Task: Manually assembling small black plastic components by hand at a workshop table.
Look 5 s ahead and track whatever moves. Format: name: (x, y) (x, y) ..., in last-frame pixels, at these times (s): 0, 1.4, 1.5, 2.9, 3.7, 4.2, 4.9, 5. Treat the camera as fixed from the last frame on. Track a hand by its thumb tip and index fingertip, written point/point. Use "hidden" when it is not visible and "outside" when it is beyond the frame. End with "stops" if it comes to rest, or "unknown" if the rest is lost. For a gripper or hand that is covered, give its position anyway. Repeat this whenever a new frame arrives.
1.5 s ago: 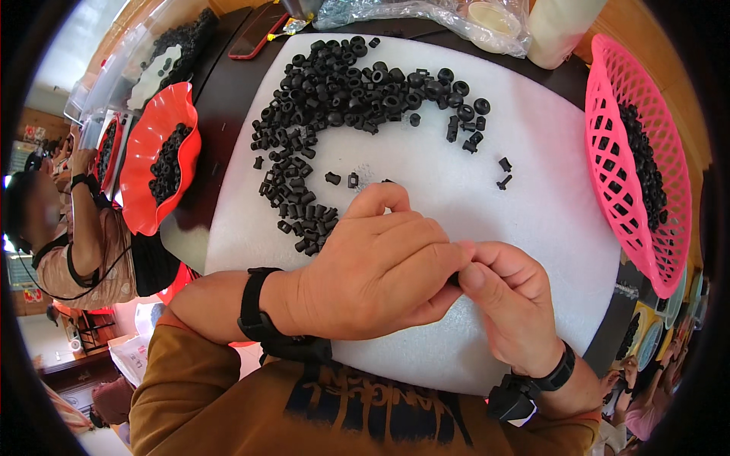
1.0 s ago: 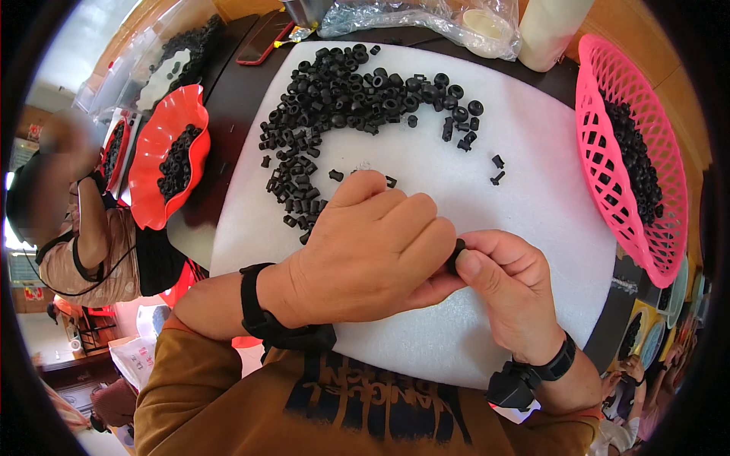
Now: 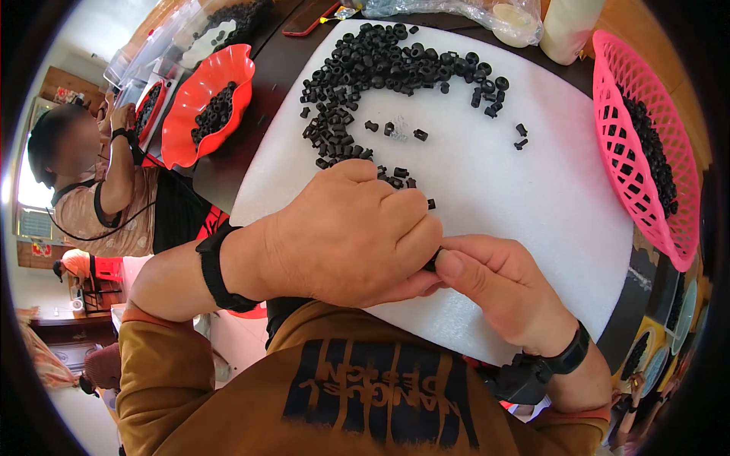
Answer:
black round plastic assembly: (432, 262) (418, 282) (419, 283) (649, 150) hidden hidden hidden hidden
left hand: (415, 264)/(395, 242) (413, 294)/(373, 271) (413, 295)/(373, 272) (376, 274)/(362, 279) (332, 293)/(340, 286) (342, 281)/(356, 269) (335, 269)/(335, 270) (335, 274)/(334, 274)
right hand: (447, 259)/(411, 275) (430, 281)/(403, 299) (429, 282)/(404, 300) (665, 171)/(628, 144) (505, 168)/(488, 164) (508, 163)/(493, 160) (524, 140)/(514, 133) (525, 140)/(515, 133)

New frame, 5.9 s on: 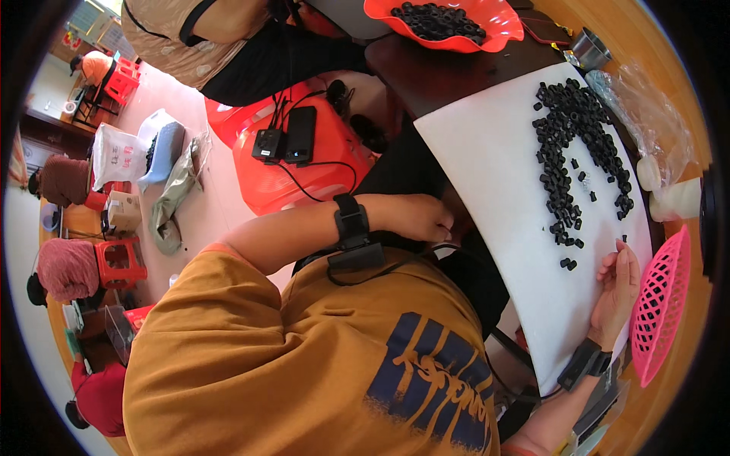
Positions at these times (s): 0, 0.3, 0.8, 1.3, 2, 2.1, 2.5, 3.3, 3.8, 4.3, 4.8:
left hand: (448, 239)/(438, 236) (442, 235)/(439, 236) (436, 232)/(447, 232) (434, 233)/(435, 230) (455, 222)/(475, 219) (449, 224)/(469, 221) (447, 220)/(467, 216) (497, 181)/(510, 174) (507, 193)/(516, 187) (489, 204)/(497, 198) (458, 203)/(465, 198)

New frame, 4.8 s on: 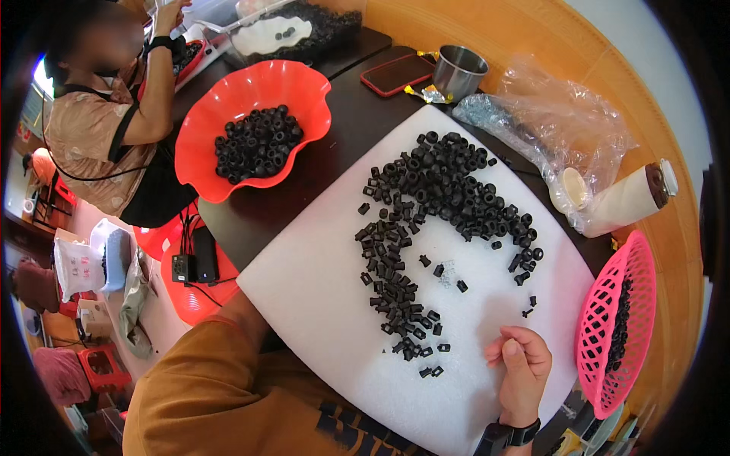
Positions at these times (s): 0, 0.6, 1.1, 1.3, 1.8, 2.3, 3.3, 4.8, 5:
pink wrapped candy: hidden hidden hidden (224, 338) (316, 199) (394, 103) stops
pile of small black plastic parts: (424, 192) (424, 192) (424, 192) (424, 192) (424, 192) (424, 192) (424, 192) (429, 203) (439, 216)
left hand: (344, 298)/(353, 288) (324, 299)/(332, 290) (272, 304)/(279, 297) (233, 338)/(231, 339) (379, 99)/(356, 91) (406, 196)/(395, 185) (463, 247)/(468, 230) (489, 171)/(488, 153) (503, 206)/(511, 192)
right hand: (510, 340)/(502, 329) (508, 345)/(500, 333) (505, 342)/(497, 330) (504, 341)/(496, 329) (502, 341)/(493, 328) (506, 343)/(499, 329) (506, 304)/(494, 294) (449, 340)/(453, 341) (448, 338)/(453, 339)

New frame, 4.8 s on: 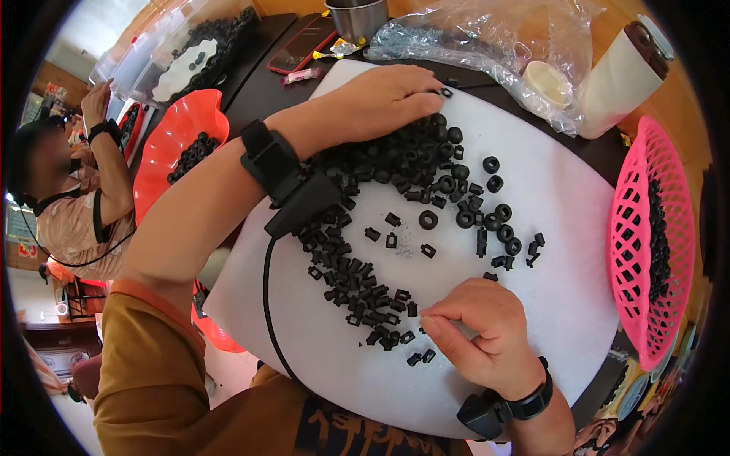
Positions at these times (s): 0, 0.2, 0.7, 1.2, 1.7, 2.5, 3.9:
pile of small black plastic parts: (394, 160) (404, 172) (419, 191) (408, 185) (406, 183) (418, 195) (403, 195)
left hand: (431, 101)/(429, 82) (459, 136)/(469, 116) (510, 149)/(518, 121) (431, 81)/(429, 69) (370, 149)/(382, 127) (420, 152)/(422, 121) (320, 258)/(317, 189)
right hand: (427, 323)/(432, 323) (426, 320)/(431, 320) (425, 322)/(429, 318) (416, 329)/(411, 312) (407, 340)/(399, 310) (387, 381)/(378, 362) (421, 357)/(412, 344)

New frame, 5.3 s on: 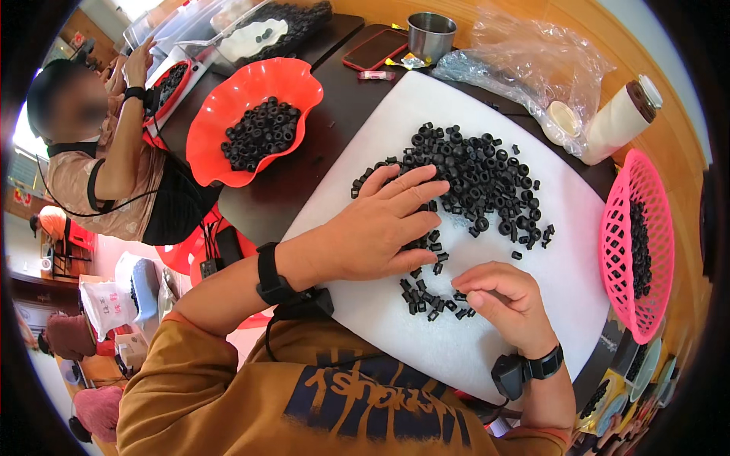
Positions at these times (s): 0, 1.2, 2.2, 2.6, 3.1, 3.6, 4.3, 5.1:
left hand: (425, 259)/(432, 225) (419, 245)/(429, 212) (467, 226)/(468, 224) (474, 223)/(476, 220) (471, 234)/(485, 225) (482, 239)/(493, 225) (464, 233)/(481, 222) (490, 218)/(490, 217)
right hand: (469, 297)/(463, 289) (471, 303)/(466, 293) (476, 297)/(473, 287) (506, 270)/(498, 260) (515, 261)/(506, 253) (525, 256)/(520, 236) (506, 282)/(509, 265) (498, 282)/(517, 248)

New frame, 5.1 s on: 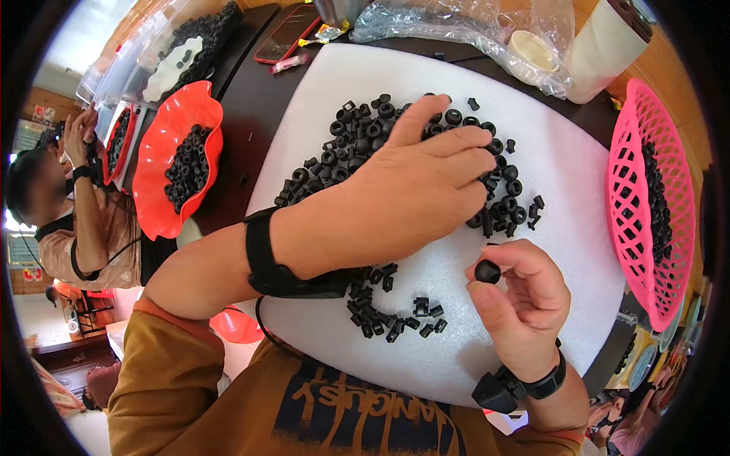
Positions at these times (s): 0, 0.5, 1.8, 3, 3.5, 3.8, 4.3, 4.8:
black round plastic cap: (487, 271) (464, 297) (465, 286) (453, 296) (447, 305) (439, 312) (447, 302) (443, 301)
small black plastic insert: hidden hidden hidden (443, 281) (446, 298) (441, 308) (446, 299) hidden
left hand: (450, 205)/(449, 205) (433, 292)/(441, 285) (411, 286)/(434, 279) (416, 282)/(449, 263) (412, 295)/(454, 281) (413, 300)/(454, 291) (420, 302)/(451, 276) (407, 298)/(432, 284)
right hand: (465, 293)/(484, 250) (437, 312)/(455, 284) (460, 304)/(456, 277) (442, 314)/(448, 289) (435, 321)/(442, 299) (432, 323)/(434, 305) (441, 319)/(441, 302) (436, 311)/(429, 304)

